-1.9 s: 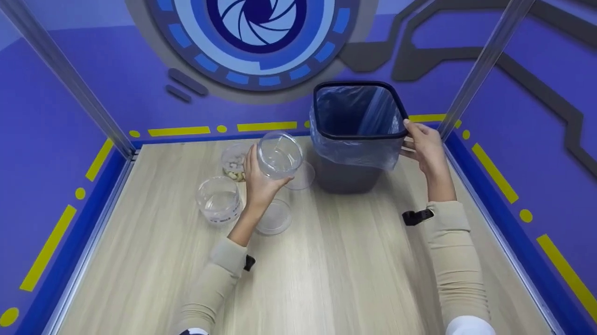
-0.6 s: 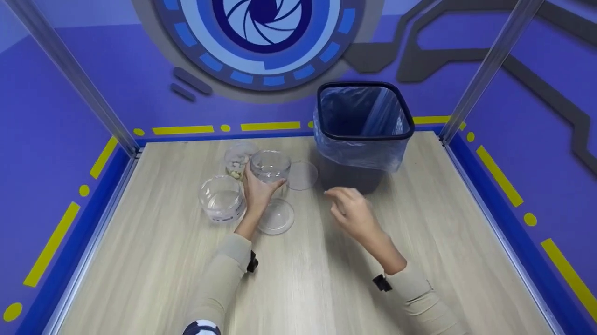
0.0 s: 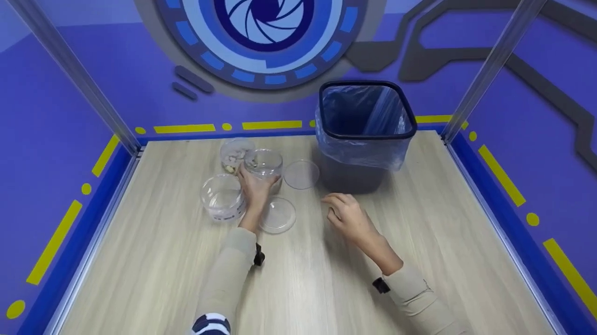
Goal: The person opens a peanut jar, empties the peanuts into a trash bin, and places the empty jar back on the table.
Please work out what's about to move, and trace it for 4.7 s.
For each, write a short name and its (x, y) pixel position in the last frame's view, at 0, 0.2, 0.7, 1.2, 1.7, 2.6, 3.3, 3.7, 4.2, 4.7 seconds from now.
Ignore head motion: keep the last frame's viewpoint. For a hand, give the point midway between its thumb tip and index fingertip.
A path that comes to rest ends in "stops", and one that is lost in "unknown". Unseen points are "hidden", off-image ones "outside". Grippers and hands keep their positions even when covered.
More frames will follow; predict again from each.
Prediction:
left hand: (265, 172) (266, 173) (266, 176) (268, 176) (267, 175) (238, 154) (228, 148) (237, 154) (231, 157) (232, 155)
right hand: (328, 208) (327, 210) (321, 212) (319, 214) (318, 215) (313, 216) (315, 219) (317, 217) stops

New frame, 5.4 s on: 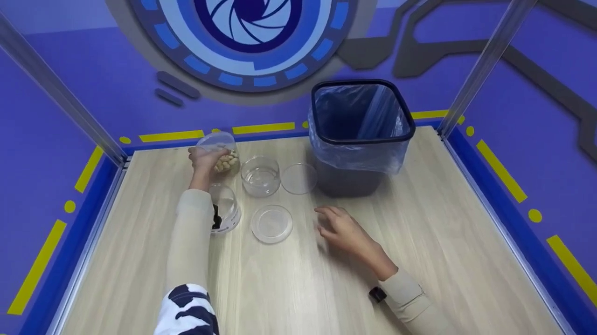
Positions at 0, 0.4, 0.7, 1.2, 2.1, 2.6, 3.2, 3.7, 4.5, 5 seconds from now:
clear peanut jar: (220, 154) (214, 147) (214, 141) (227, 154) (280, 183) (289, 192) stops
translucent round jar lid: (216, 144) (211, 139) (211, 134) (228, 148) (287, 181) (302, 190) (306, 191) stops
left hand: (214, 152) (210, 148) (213, 145) (228, 160) (286, 192) (300, 202) (306, 204) (306, 205) (309, 201) (307, 200)
right hand: (320, 221) (324, 220) (323, 218) (320, 215) (316, 195) (308, 190) (307, 191) stops

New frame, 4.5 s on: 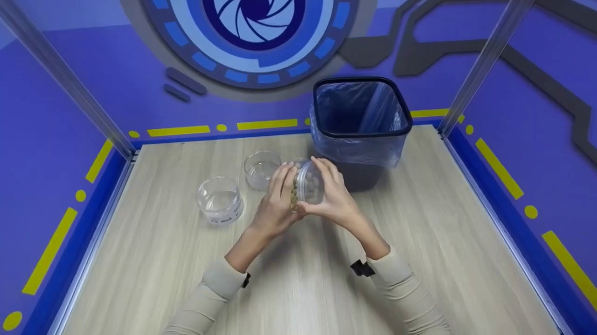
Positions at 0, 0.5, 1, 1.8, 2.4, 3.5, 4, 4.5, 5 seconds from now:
clear peanut jar: (294, 184) (292, 184) (295, 187) (297, 180) (287, 191) (284, 188) (284, 191) (267, 187) (241, 184)
translucent round jar lid: (309, 182) (308, 183) (310, 187) (313, 180) (302, 191) (302, 188) (306, 191) (307, 183) (284, 190)
left hand: (309, 191) (307, 190) (313, 189) (307, 185) (299, 195) (294, 198) (294, 196) (269, 191) (241, 192)
right hand: (308, 185) (307, 185) (312, 188) (313, 182) (300, 193) (298, 189) (302, 196) (307, 187) (285, 191)

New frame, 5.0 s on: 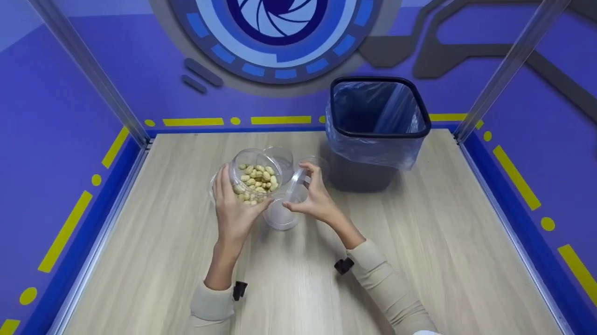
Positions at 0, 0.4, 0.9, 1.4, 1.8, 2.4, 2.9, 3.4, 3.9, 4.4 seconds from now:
clear peanut jar: (254, 178) (242, 176) (237, 177) (241, 178) (250, 178) (250, 180) (251, 182) (251, 182) (258, 181) (265, 181)
translucent round jar lid: (297, 186) (288, 184) (272, 210) (286, 208) (284, 208) (280, 210) (276, 209) (282, 203) (343, 214) (369, 215)
left hand: (254, 185) (243, 185) (238, 185) (242, 187) (250, 187) (250, 189) (251, 190) (251, 189) (258, 189) (265, 188)
right hand: (297, 187) (286, 184) (276, 212) (296, 211) (321, 203) (288, 212) (279, 211) (292, 204) (346, 216) (369, 217)

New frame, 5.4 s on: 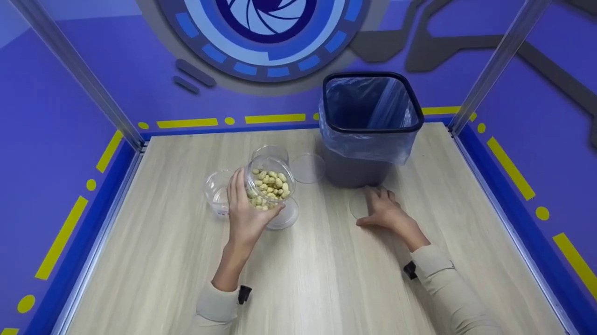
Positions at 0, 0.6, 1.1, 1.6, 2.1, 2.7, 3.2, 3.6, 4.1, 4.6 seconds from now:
clear peanut jar: (267, 183) (273, 179) (290, 160) (308, 139) (324, 102) (335, 83) (338, 80) stops
left hand: (268, 191) (273, 186) (290, 166) (307, 146) (325, 109) (340, 88) (344, 85) stops
right hand: (367, 206) (428, 154) (425, 114) (415, 121) stops

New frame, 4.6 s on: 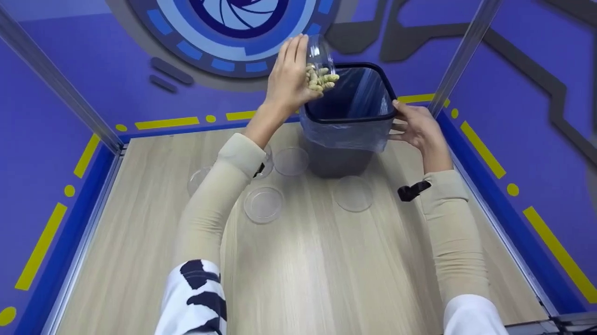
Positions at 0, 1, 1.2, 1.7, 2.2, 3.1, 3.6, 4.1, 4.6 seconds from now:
clear peanut jar: (313, 67) (312, 71) (312, 70) (311, 69) (315, 71) (321, 77) (316, 78) (313, 65) (312, 65)

